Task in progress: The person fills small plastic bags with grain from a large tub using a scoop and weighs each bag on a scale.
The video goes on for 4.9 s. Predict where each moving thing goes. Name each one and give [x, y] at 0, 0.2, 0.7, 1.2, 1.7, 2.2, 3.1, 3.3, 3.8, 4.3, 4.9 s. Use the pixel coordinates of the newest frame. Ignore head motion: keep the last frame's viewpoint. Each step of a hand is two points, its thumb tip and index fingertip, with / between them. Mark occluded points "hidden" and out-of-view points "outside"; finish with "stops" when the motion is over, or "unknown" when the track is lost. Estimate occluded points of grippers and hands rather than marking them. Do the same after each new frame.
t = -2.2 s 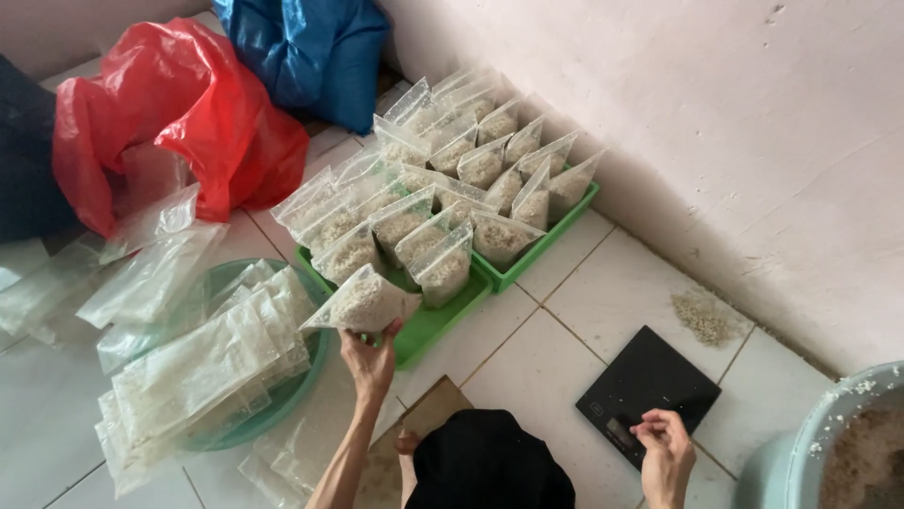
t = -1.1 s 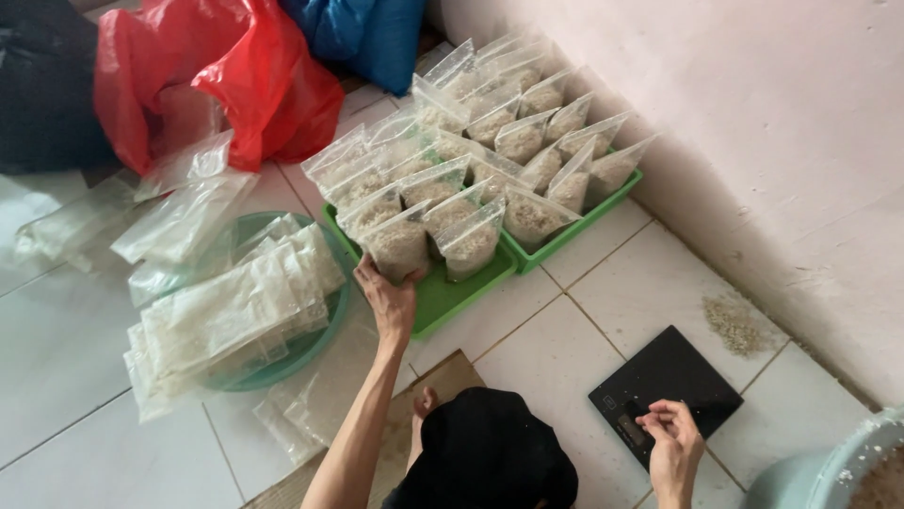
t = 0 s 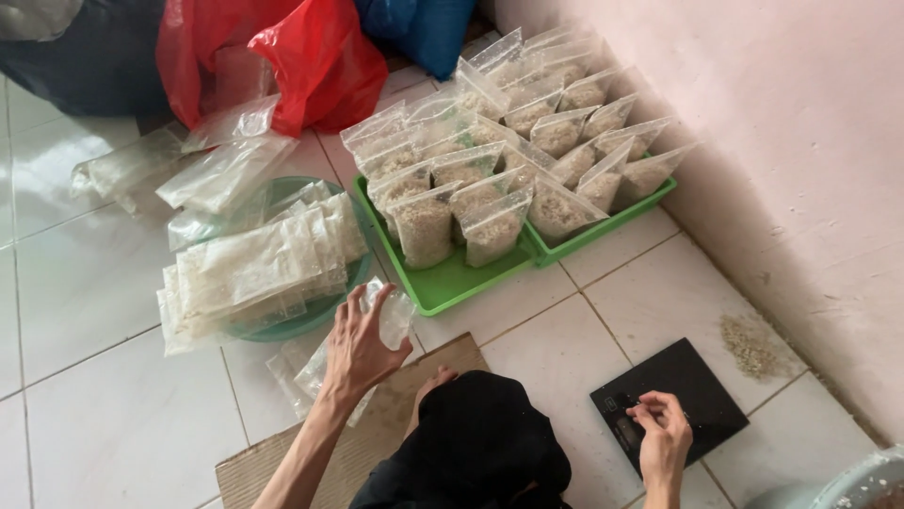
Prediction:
clear plastic bag: [381, 322] [417, 309] [642, 348] [670, 405] outside outside outside outside outside outside outside
left hand: [405, 343]/[391, 287] [435, 327]/[422, 269] [643, 394]/[639, 313] [670, 457]/[700, 376] outside outside outside outside outside outside outside
right hand: [641, 406]/[639, 400] [641, 405]/[640, 400] [575, 441]/[630, 372] [575, 448]/[612, 401] [692, 469]/[776, 469] outside outside outside outside outside outside

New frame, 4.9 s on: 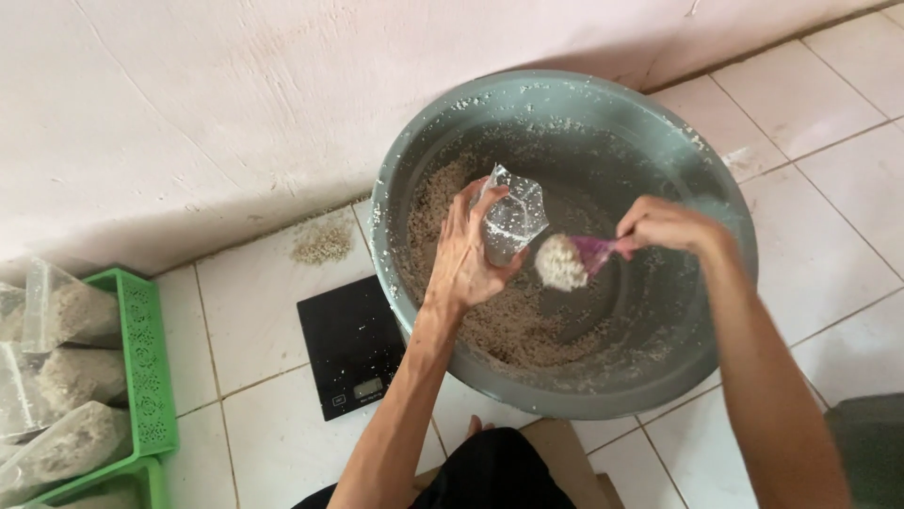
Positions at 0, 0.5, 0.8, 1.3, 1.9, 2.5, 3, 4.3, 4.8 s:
clear plastic bag: [511, 218] [526, 234] [516, 227] [511, 221] [497, 216] [502, 219] [503, 213] [504, 211] [513, 219]
magenta plastic scoop: [579, 257] [579, 197] [535, 202] [716, 214] [605, 137] [439, 170] [607, 165] hidden [566, 246]
left hand: [524, 253]/[505, 186] [529, 277]/[512, 192] [520, 264]/[497, 187] [515, 253]/[492, 192] [507, 239]/[473, 187] [509, 253]/[474, 192] [511, 249]/[478, 190] [512, 248]/[477, 186] [520, 261]/[490, 182]
right hand: [635, 244]/[624, 260] [643, 170]/[659, 187] [573, 166]/[599, 215] [733, 172]/[750, 185] [631, 109]/[637, 120] [466, 151]/[472, 148] [617, 141]/[624, 138] [522, 212]/[535, 219] [605, 239]/[613, 254]

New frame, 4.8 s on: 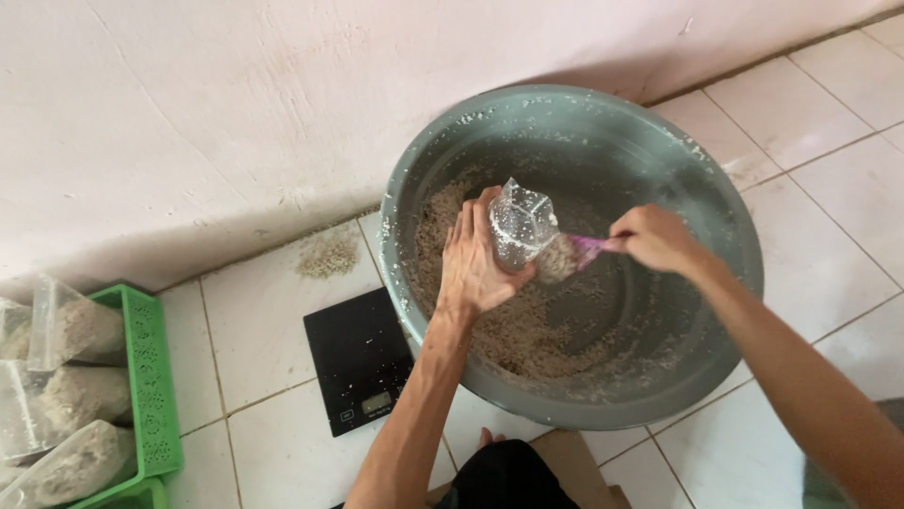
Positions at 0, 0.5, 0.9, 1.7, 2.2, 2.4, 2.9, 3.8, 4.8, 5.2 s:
magenta plastic scoop: [572, 253] [588, 194] [542, 209] [530, 283] [545, 299] [585, 270] [594, 202] [592, 239] [551, 301] [627, 239]
left hand: [529, 268]/[498, 191] [535, 275]/[504, 199] [530, 282]/[506, 206] [520, 266]/[493, 205] [525, 268]/[498, 204] [531, 272]/[503, 205] [534, 280]/[503, 207] [522, 265]/[495, 209] [522, 265]/[493, 207] [533, 281]/[507, 217]
right hand: [610, 246]/[618, 260] [636, 172]/[661, 201] [594, 210]/[612, 223] [537, 261]/[551, 263] [569, 284]/[583, 296] [636, 257]/[628, 267] [652, 182]/[675, 203] [622, 220]/[641, 231] [588, 284]/[594, 301] [683, 229]/[706, 251]

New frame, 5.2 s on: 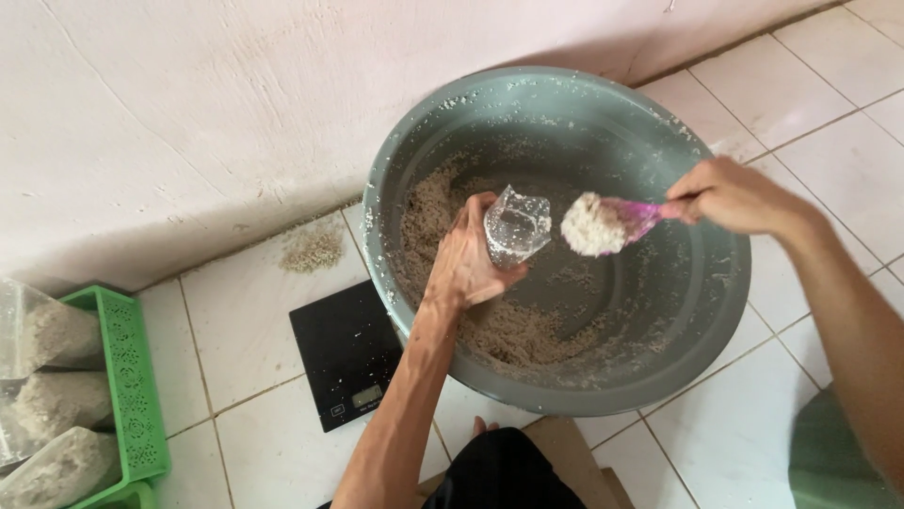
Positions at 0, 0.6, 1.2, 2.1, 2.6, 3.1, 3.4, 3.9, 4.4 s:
clear plastic bag: [516, 228] [519, 228] [508, 220] [500, 213] [505, 217] [506, 224] stops
magenta plastic scoop: [614, 222] [551, 207] [572, 195] [520, 268] [583, 224] [568, 188] [563, 194] [563, 195] [567, 200]
left hand: [520, 268]/[492, 203] [527, 270]/[496, 208] [515, 259]/[485, 204] [514, 248]/[473, 189] [521, 254]/[484, 192] [520, 260]/[484, 195] [516, 260]/[484, 196] stops
right hand: [669, 211]/[693, 233] [599, 182]/[608, 200] [607, 186]/[621, 194] [538, 266]/[543, 275] [628, 226]/[626, 231] [613, 172]/[616, 187] [604, 171]/[633, 198] [615, 186]/[633, 201] [613, 182]/[650, 209]

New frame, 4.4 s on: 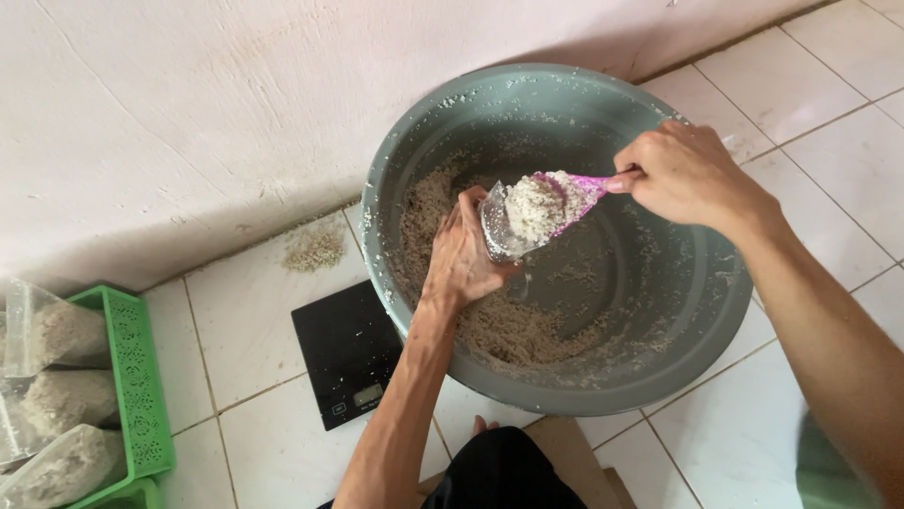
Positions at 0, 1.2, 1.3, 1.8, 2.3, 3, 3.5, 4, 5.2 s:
clear plastic bag: [508, 225] [513, 230] [514, 229] [509, 224] [483, 208] [469, 195] [509, 164] [513, 171] [480, 215]
magenta plastic scoop: [564, 199] [567, 205] [568, 204] [600, 236] [527, 275] [523, 298] stops
left hand: [517, 266]/[487, 199] [511, 269]/[491, 208] [517, 270]/[489, 207] [511, 263]/[485, 202] [499, 241]/[455, 191] [505, 228]/[427, 164] [447, 222]/[451, 191] [504, 233]/[454, 165] [447, 225]/[445, 189]
right hand: [611, 181]/[648, 208] [627, 183]/[653, 215] [622, 182]/[650, 214] [659, 229]/[677, 254] [505, 305]/[501, 296] [458, 266]/[455, 232] [478, 220]/[499, 194] [478, 237]/[492, 179] [460, 279]/[477, 244]

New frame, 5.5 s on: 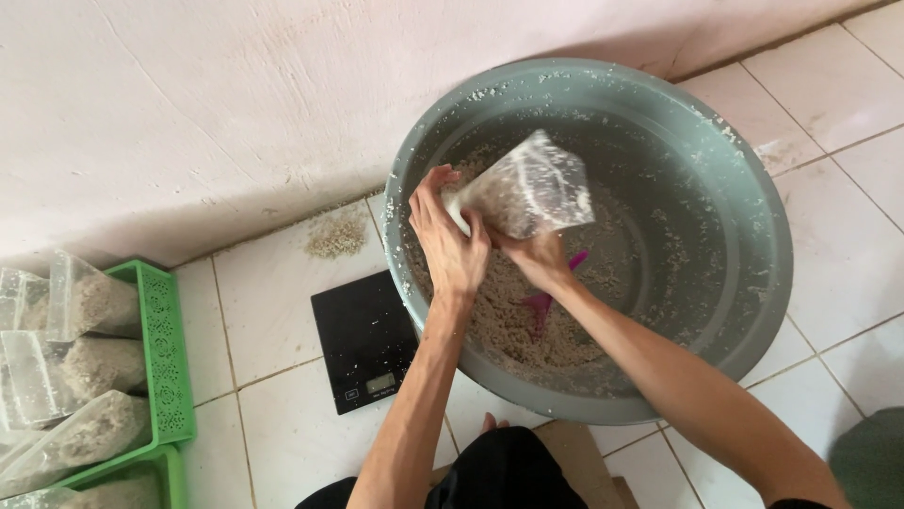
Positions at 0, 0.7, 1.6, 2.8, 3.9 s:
clear plastic bag: [520, 194] [542, 168] [537, 179] [555, 189] [541, 173]
magenta plastic scoop: [542, 300] [542, 300] [552, 307] [661, 152] [687, 140]
left hand: [468, 221]/[453, 171] [510, 243]/[475, 168] [524, 233]/[481, 168] [540, 247]/[509, 178] [534, 234]/[491, 170]
right hand: [471, 230]/[508, 192] [509, 225]/[537, 177] [578, 301]/[585, 300] [735, 132]/[794, 164] [796, 137]/[794, 168]

